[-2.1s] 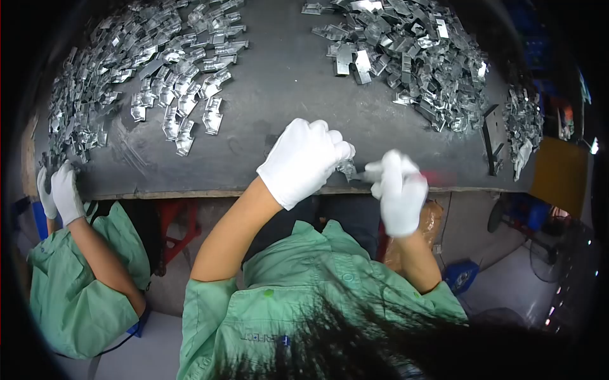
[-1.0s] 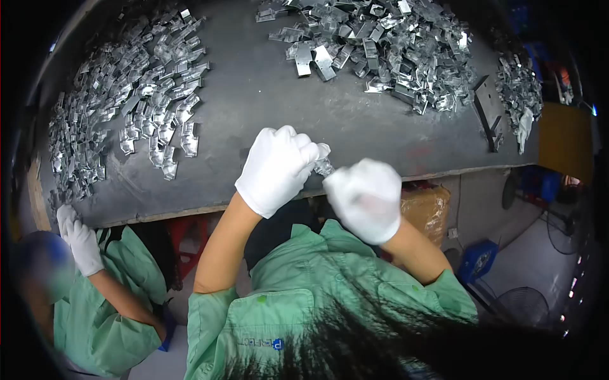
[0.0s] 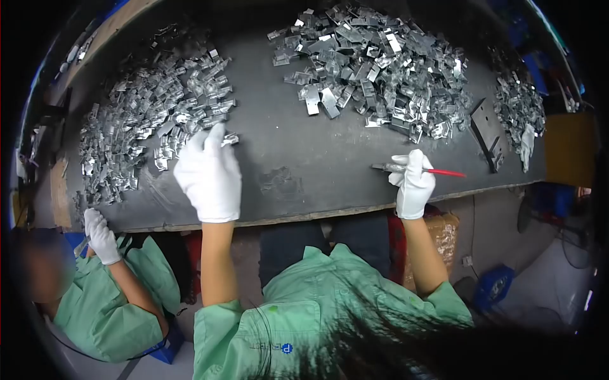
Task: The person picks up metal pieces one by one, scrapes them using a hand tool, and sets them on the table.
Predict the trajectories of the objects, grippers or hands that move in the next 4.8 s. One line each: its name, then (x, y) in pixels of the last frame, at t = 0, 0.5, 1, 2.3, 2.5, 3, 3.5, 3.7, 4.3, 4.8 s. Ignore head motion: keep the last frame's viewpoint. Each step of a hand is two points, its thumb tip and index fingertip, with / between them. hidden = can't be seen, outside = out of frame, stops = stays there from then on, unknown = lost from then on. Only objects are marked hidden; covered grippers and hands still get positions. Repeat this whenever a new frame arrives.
red-handled scraping tool: (419, 171) (415, 169) (416, 171) (371, 212) (376, 196) (371, 214) (389, 188) (382, 186) (386, 187) (385, 195)
small shiny metal piece: (311, 100) (290, 113) (311, 150) (330, 187) stops
left hand: (238, 145)/(233, 128) (292, 118)/(281, 95) (301, 150)/(298, 140) (318, 182)/(328, 176) (317, 182)/(327, 176) (316, 182)/(328, 176) (314, 183)/(331, 176) (313, 183)/(331, 175) (321, 182)/(331, 176) (323, 183)/(331, 176)
right hand: (414, 151)/(398, 158) (411, 149)/(395, 158) (410, 152)/(396, 159) (347, 197)/(346, 201) (350, 191)/(350, 196) (344, 197)/(348, 203) (375, 168)/(364, 181) (360, 169)/(355, 187) (365, 168)/(357, 186) (347, 196)/(348, 200)

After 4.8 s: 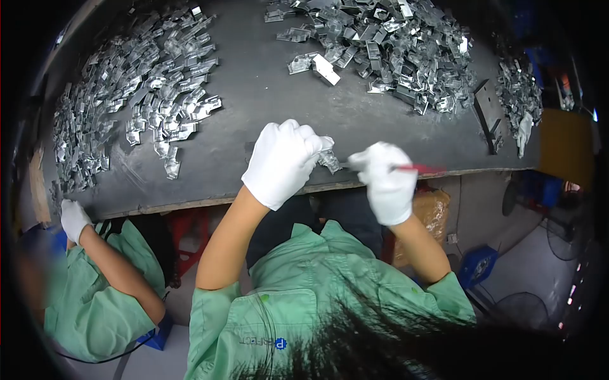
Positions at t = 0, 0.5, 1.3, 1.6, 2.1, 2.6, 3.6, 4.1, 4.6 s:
red-handled scraping tool: (393, 168) (385, 177) (392, 162) (387, 191) (378, 201) (390, 177) (380, 173) (413, 156) (412, 140)
small shiny metal piece: (327, 157) (329, 157) (330, 157) (330, 157) (329, 156) (329, 156) (325, 155) (275, 138) hidden
small shiny metal piece: (302, 64) (302, 64) (302, 64) (302, 64) (302, 64) (302, 64) (302, 64) (302, 64) (264, 51)
small bright metal piece: (325, 69) (325, 69) (325, 69) (325, 69) (325, 69) (325, 69) (325, 69) (325, 69) (284, 62)
left hand: (318, 152)/(330, 144) (313, 153)/(329, 143) (312, 155)/(329, 144) (315, 154)/(328, 144) (314, 153)/(328, 143) (315, 153)/(330, 144) (321, 152)/(327, 146) (265, 134)/(268, 123) (258, 51)/(250, 54)
right hand: (349, 167)/(351, 172) (347, 163)/(348, 167) (373, 145)/(360, 161) (349, 173)/(354, 176) (346, 177)/(351, 183) (353, 161)/(359, 161) (339, 164)/(346, 171) (381, 135)/(374, 139) (408, 117)/(387, 128)

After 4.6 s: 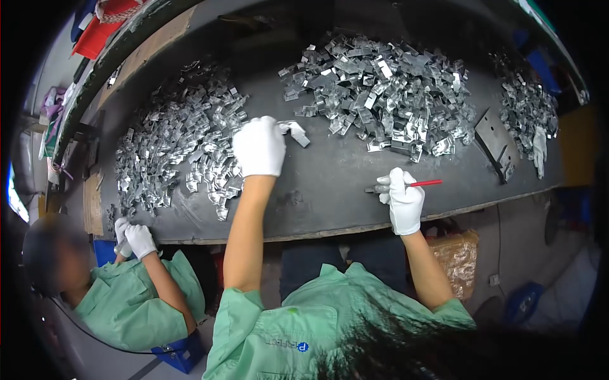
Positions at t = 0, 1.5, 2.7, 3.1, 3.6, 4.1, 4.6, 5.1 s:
red-handled scraping tool: (404, 186) (369, 196) (383, 191) (373, 201) (376, 195) (399, 194) (367, 202) (351, 186)
small shiny metal piece: (285, 127) (337, 206) (337, 207) (335, 207) (335, 207) (315, 203) (324, 203) (325, 202)
small bright metal piece: (300, 135) (334, 170) stops
left hand: (280, 128)/(275, 130) (320, 200)/(328, 195) (319, 201)/(330, 195) (320, 202)/(331, 195) (322, 202)/(331, 195) (309, 200)/(316, 196) (315, 198)/(319, 192) (316, 197)/(318, 193)
right hand: (397, 168)/(383, 180) (353, 194)/(352, 201) (375, 173)/(366, 190) (339, 202)/(347, 210) (360, 179)/(353, 196) (383, 184)/(375, 190) (341, 195)/(340, 195) (332, 174)/(329, 187)

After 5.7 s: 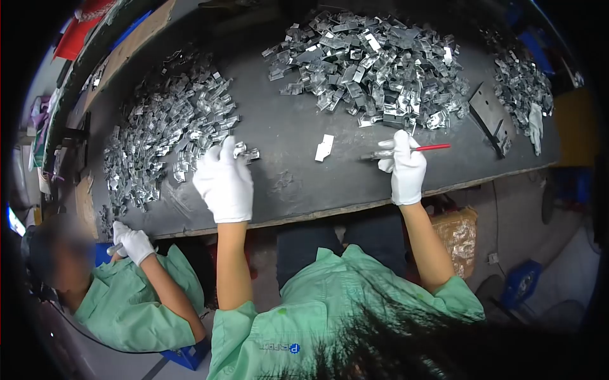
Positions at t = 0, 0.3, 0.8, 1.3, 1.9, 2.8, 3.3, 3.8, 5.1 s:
red-handled scraping tool: (404, 152) (405, 153) (402, 153) (377, 185) (360, 171) (358, 192) (363, 171) (303, 229) (334, 201)
small bright metal piece: (324, 147) (327, 143) (295, 158) (324, 183) (327, 183) stops
left hand: (251, 157)/(245, 144) (332, 152)/(322, 128) (293, 168)/(290, 151) (314, 181)/(318, 170) stops
right hand: (396, 133)/(384, 142) (395, 134)/(383, 145) (395, 134)/(382, 145) (348, 178)/(349, 180) (347, 158)/(346, 169) (336, 182)/(336, 188) (339, 160)/(339, 177) (305, 206)/(315, 207) (318, 186)/(328, 193)

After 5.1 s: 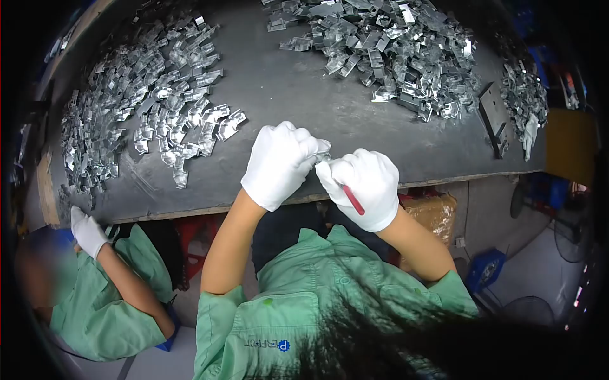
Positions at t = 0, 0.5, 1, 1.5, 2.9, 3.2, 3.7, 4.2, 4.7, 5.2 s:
red-handled scraping tool: (344, 188) (431, 145) (428, 150) (411, 167) (402, 167) (368, 212) (388, 162) (389, 171) (331, 229) (391, 170)
small bright metal piece: (323, 155) (238, 123) (238, 130) stops
small shiny metal piece: (335, 64) (335, 64) (346, 110) (336, 163) stops
left hand: (314, 156)/(324, 148) (250, 122)/(245, 105) (337, 124)/(346, 112) (321, 163)/(331, 148) (319, 159)/(328, 153) (320, 161)/(326, 156) (315, 160)/(334, 151) (321, 160)/(332, 153) (324, 160)/(331, 154) (326, 159)/(331, 154)
right hand: (324, 168)/(338, 178) (431, 126)/(413, 129) (425, 128)/(407, 137) (390, 147)/(380, 159) (385, 145)/(377, 154) (344, 184)/(346, 188) (367, 142)/(361, 158) (356, 162)/(356, 172) (317, 198)/(334, 203) (360, 158)/(361, 171)

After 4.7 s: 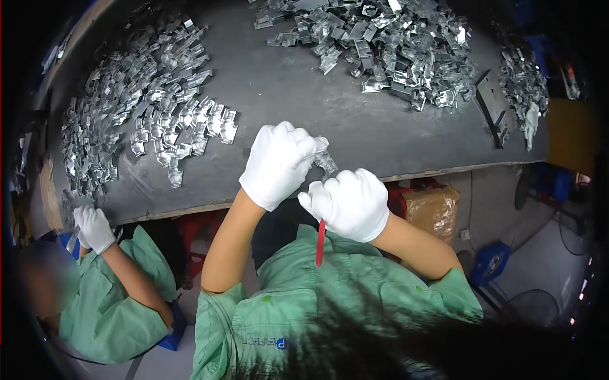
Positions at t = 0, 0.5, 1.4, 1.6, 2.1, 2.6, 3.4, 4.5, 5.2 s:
red-handled scraping tool: (323, 223) (382, 161) (404, 142) (426, 139) (422, 141) (393, 168) (376, 170) (364, 177) (383, 152)
small shiny metal piece: (324, 159) (325, 158) (310, 158) (136, 114) hidden hidden hidden hidden hidden
small shiny metal piece: (329, 62) (329, 62) (329, 62) (329, 62) (323, 78) (318, 161) stops
left hand: (315, 154)/(321, 147) (317, 153)/(322, 147) (290, 148)/(299, 137) (173, 119)/(160, 105) (317, 79)/(303, 79) (306, 158)/(315, 147) (304, 155)/(312, 146) (308, 152)/(315, 146) (310, 153)/(313, 148)
right hand: (307, 191)/(325, 196) (349, 149)/(351, 163) (391, 118)/(375, 129) (423, 118)/(405, 128) (415, 119)/(400, 130) (364, 154)/(360, 157) (342, 159)/(340, 163) (322, 164)/(330, 172) (343, 149)/(345, 155)

